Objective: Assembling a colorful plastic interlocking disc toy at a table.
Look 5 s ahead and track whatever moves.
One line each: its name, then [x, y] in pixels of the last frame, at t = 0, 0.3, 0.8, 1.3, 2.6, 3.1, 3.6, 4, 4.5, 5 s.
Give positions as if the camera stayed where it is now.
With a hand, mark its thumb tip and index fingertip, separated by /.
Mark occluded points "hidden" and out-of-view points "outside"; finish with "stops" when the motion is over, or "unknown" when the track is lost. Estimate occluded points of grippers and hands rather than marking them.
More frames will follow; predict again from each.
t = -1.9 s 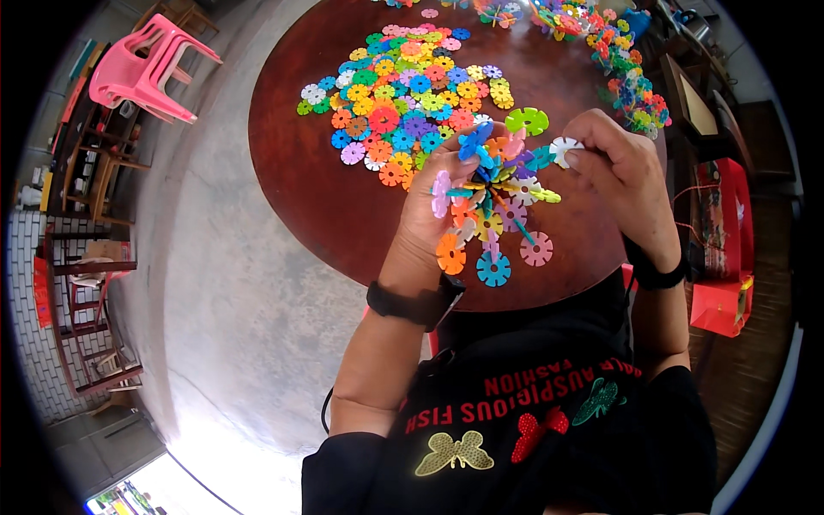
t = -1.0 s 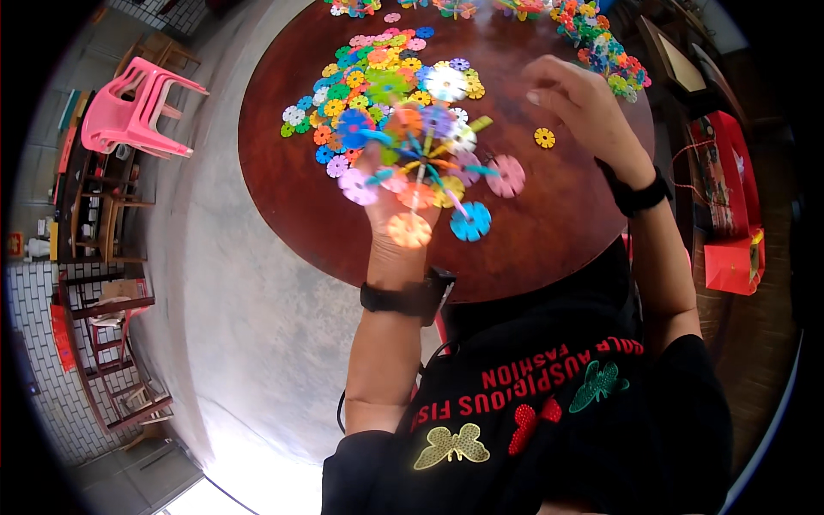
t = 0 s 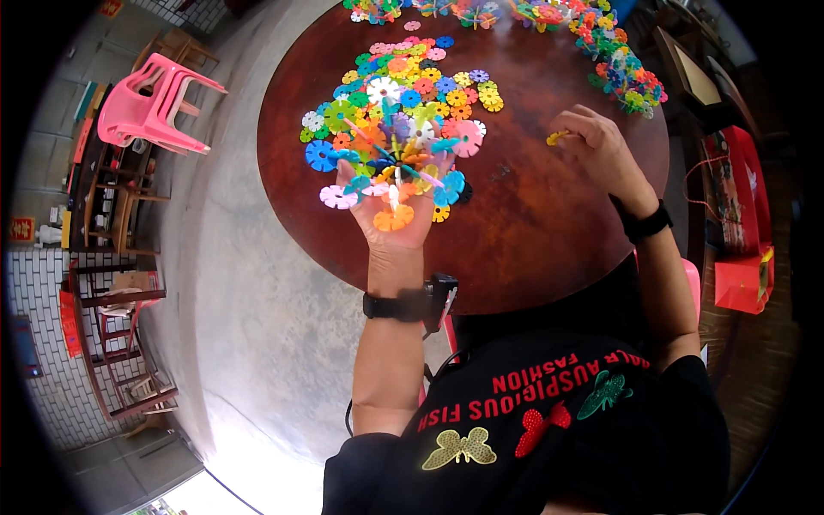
star-shaped multicolor disc assembly: [391, 160] [429, 164] [462, 181] [477, 186] [445, 158] [445, 144] [428, 156] [424, 156] [429, 153] [421, 152]
white plastic disc: [384, 91] [429, 85] [494, 107] [517, 115] [439, 84] [432, 78] [409, 87] [403, 90] [410, 86] [412, 79]
yellow plastic disc: [555, 138] [540, 118] [539, 132] [554, 143] [493, 100] [480, 88] [459, 89] [456, 91] [462, 88] [462, 85]
yellow plastic disc: [493, 103] [493, 103] [493, 103] [493, 103] [493, 103] [493, 103] [493, 103] [493, 103] [511, 107] [560, 149]
left hand: [333, 156]/[378, 112] [372, 152]/[417, 114] [433, 184]/[435, 122] [458, 193]/[463, 128] [394, 150]/[436, 114] [398, 135]/[441, 114] [388, 157]/[410, 127] [383, 158]/[407, 130] [386, 150]/[414, 122] [366, 147]/[419, 111]
right hand: [564, 133]/[562, 128] [547, 113]/[549, 112] [550, 130]/[558, 123] [560, 143]/[570, 134] [524, 173]/[517, 119] [553, 109]/[539, 79] [511, 92]/[484, 77] [514, 101]/[493, 94] [524, 117]/[517, 110] [563, 129]/[572, 139]

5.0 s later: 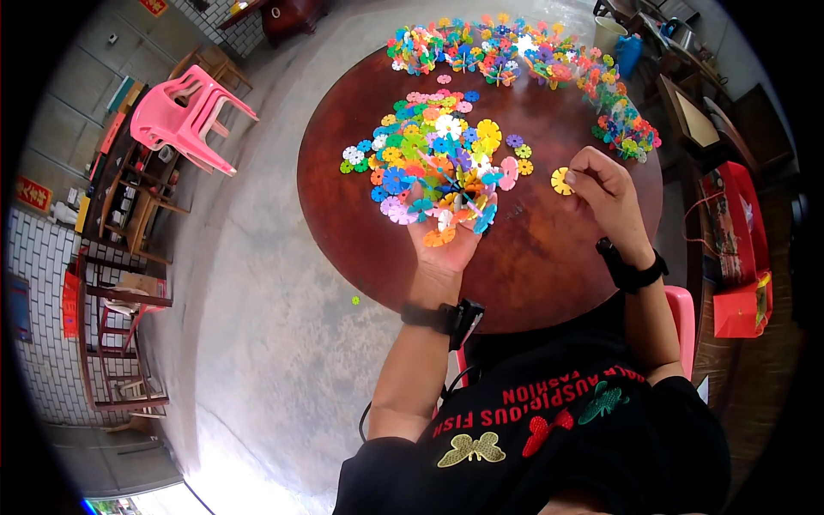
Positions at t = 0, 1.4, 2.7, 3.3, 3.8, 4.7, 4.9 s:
star-shaped multicolor disc assembly: [451, 188] [475, 200] [482, 201] stops
white plastic disc: [448, 126] [478, 133] [485, 135] [479, 134] [491, 134] stops
yellow plastic disc: [488, 134] [521, 152] [528, 154] [523, 150] [531, 155] stops
yellow plastic disc: [563, 180] [571, 164] hidden [568, 168] stops
left hand: [407, 179]/[451, 154] [423, 183]/[472, 162] [437, 184]/[475, 162] [425, 179]/[477, 160] [442, 180]/[481, 169] stops
right hand: [567, 171]/[575, 180] [578, 169]/[577, 163] unknown

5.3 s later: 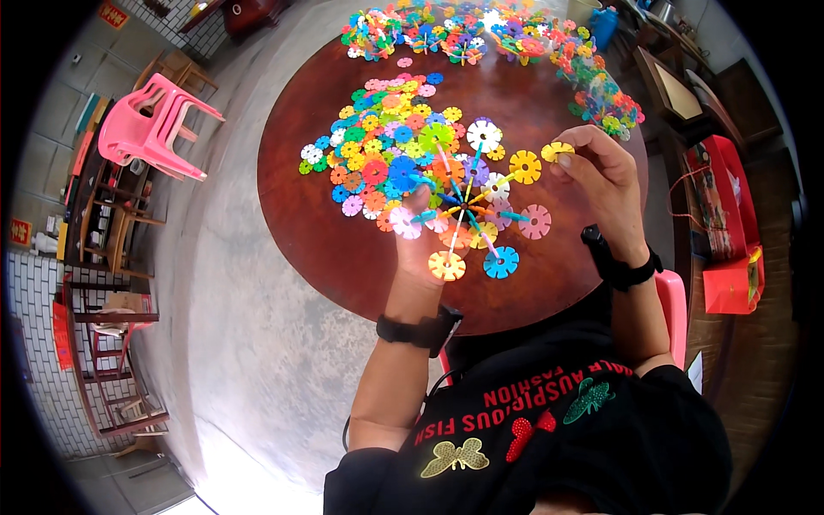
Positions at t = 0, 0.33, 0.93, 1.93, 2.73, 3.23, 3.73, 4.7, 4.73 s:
star-shaped multicolor disc assembly: [463, 205] [466, 207] [465, 207] [464, 208] [472, 212] [466, 209] [472, 208] [426, 196] [421, 196]
white plastic disc: [483, 135] [488, 138] [488, 139] [487, 136] [495, 146] [490, 144] [498, 142] [415, 127] [410, 128]
yellow plastic disc: [524, 166] [528, 170] [527, 170] [528, 170] [531, 179] [528, 174] [536, 176] [460, 132] [453, 133]
left hand: [415, 179]/[458, 160] [419, 179]/[458, 161] [423, 177]/[457, 162] [418, 175]/[457, 159] [429, 180]/[464, 163] [431, 183]/[458, 167] [432, 177]/[469, 165] [372, 193]/[416, 166] [368, 194]/[411, 168]
right hand: [563, 153]/[558, 143] [560, 157]/[554, 146] [559, 158]/[552, 148] [560, 161]/[554, 149] [559, 168]/[557, 160] [555, 165]/[551, 154] [565, 165]/[562, 158] [450, 59]/[457, 56] [433, 48]/[441, 47]

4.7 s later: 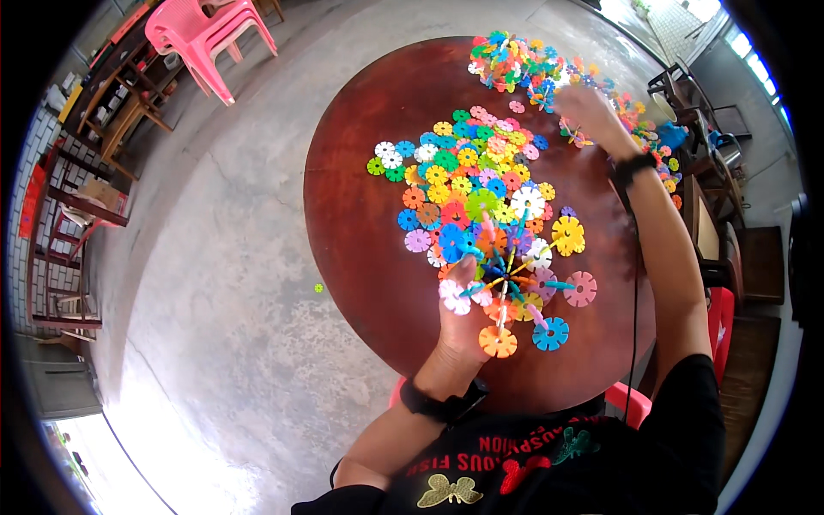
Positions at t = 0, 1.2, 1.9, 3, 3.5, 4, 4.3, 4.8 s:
star-shaped multicolor disc assembly: [506, 276] [490, 262] [502, 263] [510, 271] [497, 266] stops
white plastic disc: [527, 202] [508, 191] [529, 197] [537, 202] [517, 190] [505, 195] [505, 191] [515, 192]
yellow plastic disc: [566, 233] [546, 221] [561, 227] [569, 235] [560, 222] stops
multicolor ball of interlocked discs: [498, 61] [539, 63] [576, 60] [568, 42] [507, 65] [491, 74] [497, 75] [501, 74]
left hand: [455, 249]/[502, 238] [447, 236]/[485, 218] [468, 234]/[510, 221] [469, 242]/[511, 227] [448, 245]/[492, 231] [446, 258]/[478, 243] [441, 258]/[485, 228] [457, 255]/[484, 235]
right hand: [557, 113]/[561, 115] [587, 50]/[585, 68] [620, 56]/[612, 71] [623, 56]/[610, 69] [546, 65]/[547, 69] [517, 78]/[518, 79] [513, 84]/[520, 80] [516, 87]/[521, 87]

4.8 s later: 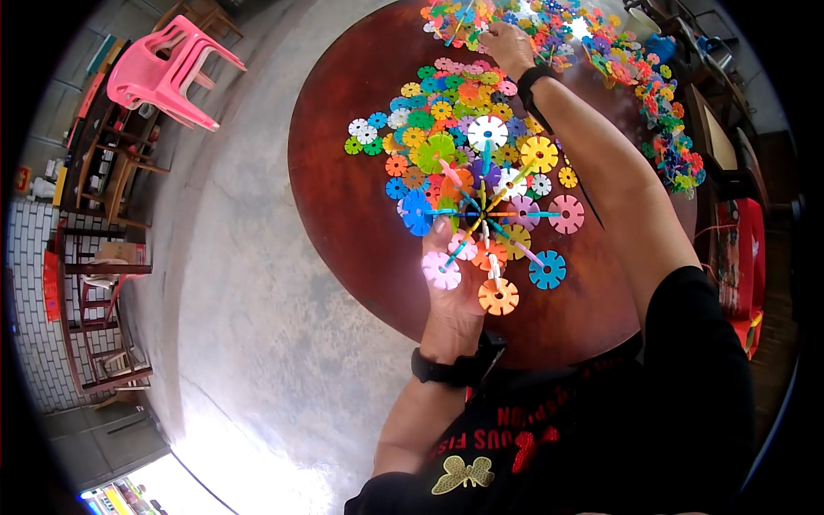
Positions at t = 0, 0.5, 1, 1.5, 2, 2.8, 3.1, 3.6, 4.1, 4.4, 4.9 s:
star-shaped multicolor disc assembly: [484, 215] [487, 207] [486, 208] [482, 211] [485, 210] [492, 207] [492, 207] [496, 205] stops
white plastic disc: [487, 133] [493, 127] [491, 130] [482, 130] [489, 130] [494, 132] [498, 134] [505, 132] stops
multicolor ball of interlocked discs: [456, 22] [469, 24] [469, 24] [469, 21] [452, 25] outside outside outside [570, 0] stops
left hand: [441, 212]/[469, 184] [450, 198]/[476, 172] [446, 196]/[479, 167] [439, 208]/[471, 181] [454, 209]/[462, 182] [446, 197]/[484, 173] [453, 198]/[482, 168] [457, 193]/[488, 166] stops
right hand: [475, 30]/[482, 30] [567, 113]/[554, 106] [573, 164]/[563, 146] [487, 20]/[510, 1] [471, 29]/outside outside outside outside outside outside outside

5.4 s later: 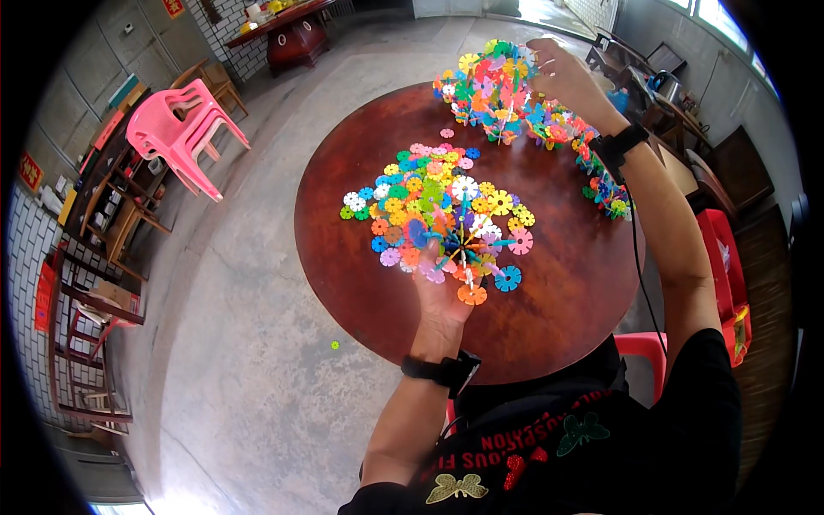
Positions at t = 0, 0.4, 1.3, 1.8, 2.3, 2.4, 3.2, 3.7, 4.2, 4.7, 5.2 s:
star-shaped multicolor disc assembly: [462, 246] [464, 246] [449, 260] [446, 254] [439, 242] [442, 243] [467, 246] [466, 250] [439, 245] [461, 247] [470, 253]
white plastic disc: [465, 188] [466, 188] [448, 206] [442, 199] [430, 185] [432, 186] [471, 185] [471, 188] [434, 187] [463, 184] [480, 187]
yellow plastic disc: [500, 202] [501, 202] [489, 213] [480, 207] [467, 195] [470, 194] [509, 202] [510, 207] [472, 198] [503, 201] [520, 209]
yellow plastic disc: [528, 219] [528, 219] [528, 219] [528, 219] [528, 219] [528, 219] [548, 212] [567, 205] [546, 251] [548, 243] [548, 243]
multicolor ball of interlocked discs: [489, 88] [490, 89] [427, 107] [429, 108] [434, 113] stops
purple plastic disc: [514, 200] [514, 200] [514, 200] [514, 200] [514, 200] [514, 200] [514, 200] [514, 200] [514, 200] [538, 201] [577, 203]
left hand: [427, 235]/[455, 218] [430, 234]/[458, 217] [405, 257]/[439, 239] [409, 251]/[432, 229] [409, 237]/[438, 220] [407, 235]/[440, 216] [433, 240]/[468, 216] [419, 239]/[468, 217] [389, 233]/[436, 209] [415, 236]/[460, 211] [413, 232]/[476, 219]
right hand: [530, 78]/[524, 43] [532, 81]/[526, 45] [444, 106]/[442, 78] [449, 104]/[446, 76] [529, 205]/[504, 191] [533, 221]/[510, 206] [543, 236]/[535, 224] [568, 214]/[563, 204] [551, 240]/[548, 236] [517, 196]/[514, 183] [577, 200]/[572, 191]

